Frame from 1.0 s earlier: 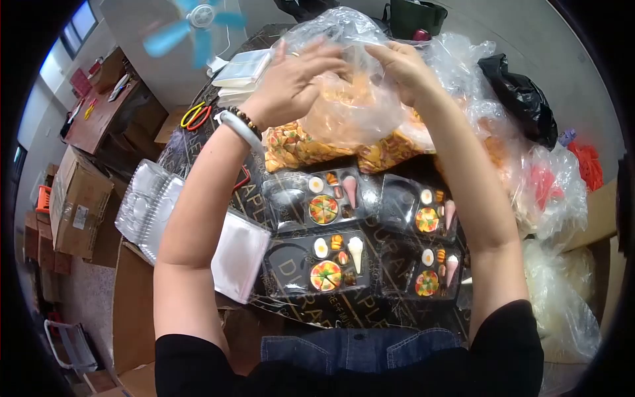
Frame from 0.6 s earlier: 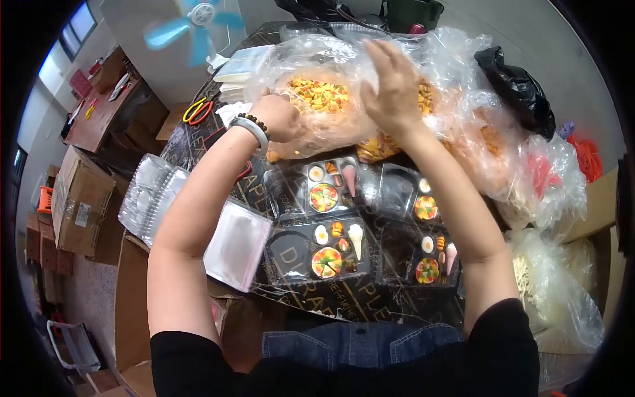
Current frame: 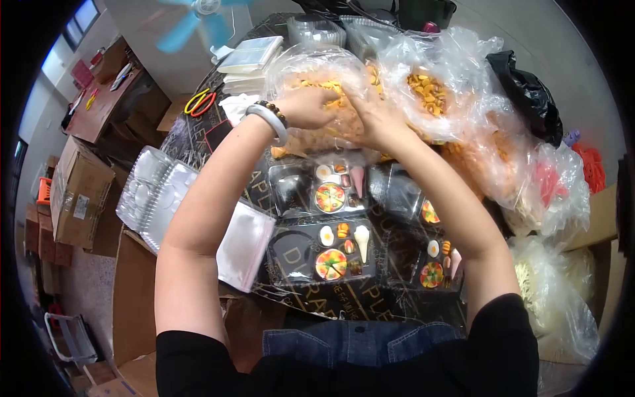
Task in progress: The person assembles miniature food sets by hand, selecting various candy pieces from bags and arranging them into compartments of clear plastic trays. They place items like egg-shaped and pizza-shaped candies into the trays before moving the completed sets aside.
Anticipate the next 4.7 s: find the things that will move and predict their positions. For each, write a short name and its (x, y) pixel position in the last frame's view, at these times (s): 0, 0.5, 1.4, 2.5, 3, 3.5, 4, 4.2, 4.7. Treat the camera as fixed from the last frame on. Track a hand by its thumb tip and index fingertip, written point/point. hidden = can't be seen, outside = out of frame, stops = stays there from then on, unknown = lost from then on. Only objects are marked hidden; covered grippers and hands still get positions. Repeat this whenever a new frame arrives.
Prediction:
clear plastic bag of yellow-orange candies: (317, 104) (314, 76) (304, 93) (309, 100) stops
clear candy tray with white ice cream cone: (322, 252) (322, 252) (322, 252) (325, 253) (330, 253) (329, 261) stops
clear candy tray with pink ice cream cone: (409, 196) (409, 196) (409, 196) (409, 196) (409, 196) (422, 211) (421, 205) stops
clear candy tray with pink ice cream cone: (319, 188) (319, 188) (319, 188) (319, 188) (319, 188) (330, 204) (349, 217) stops
left hand: (329, 117)/(335, 99) (296, 63)/(297, 63) (307, 90)/(305, 90) (341, 270)/(326, 243) (352, 243)/(338, 213) (364, 237)/(347, 215) (433, 236)/(435, 216) (434, 234)/(436, 213) (425, 225)/(433, 209)
right hand: (357, 122)/(348, 90) (353, 49)/(351, 49) (321, 95)/(326, 89) (443, 323)/(445, 320) (422, 298)/(431, 287) (416, 259)/(421, 243) (453, 246)/(453, 235) (445, 239)/(444, 229) (458, 229)/(459, 216)

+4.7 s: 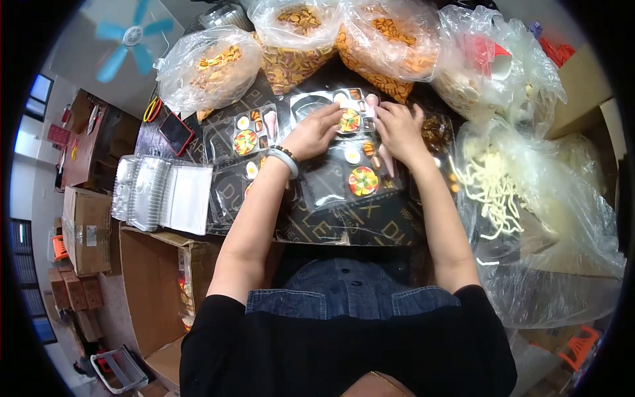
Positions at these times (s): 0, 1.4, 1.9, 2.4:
left hand: (336, 129)/(342, 112) (347, 207)/(353, 183) (275, 178)/(255, 158) (272, 160)/(259, 138)
right hand: (376, 122)/(374, 110) (365, 207)/(366, 196) (335, 142)/(335, 133) (379, 147)/(379, 137)

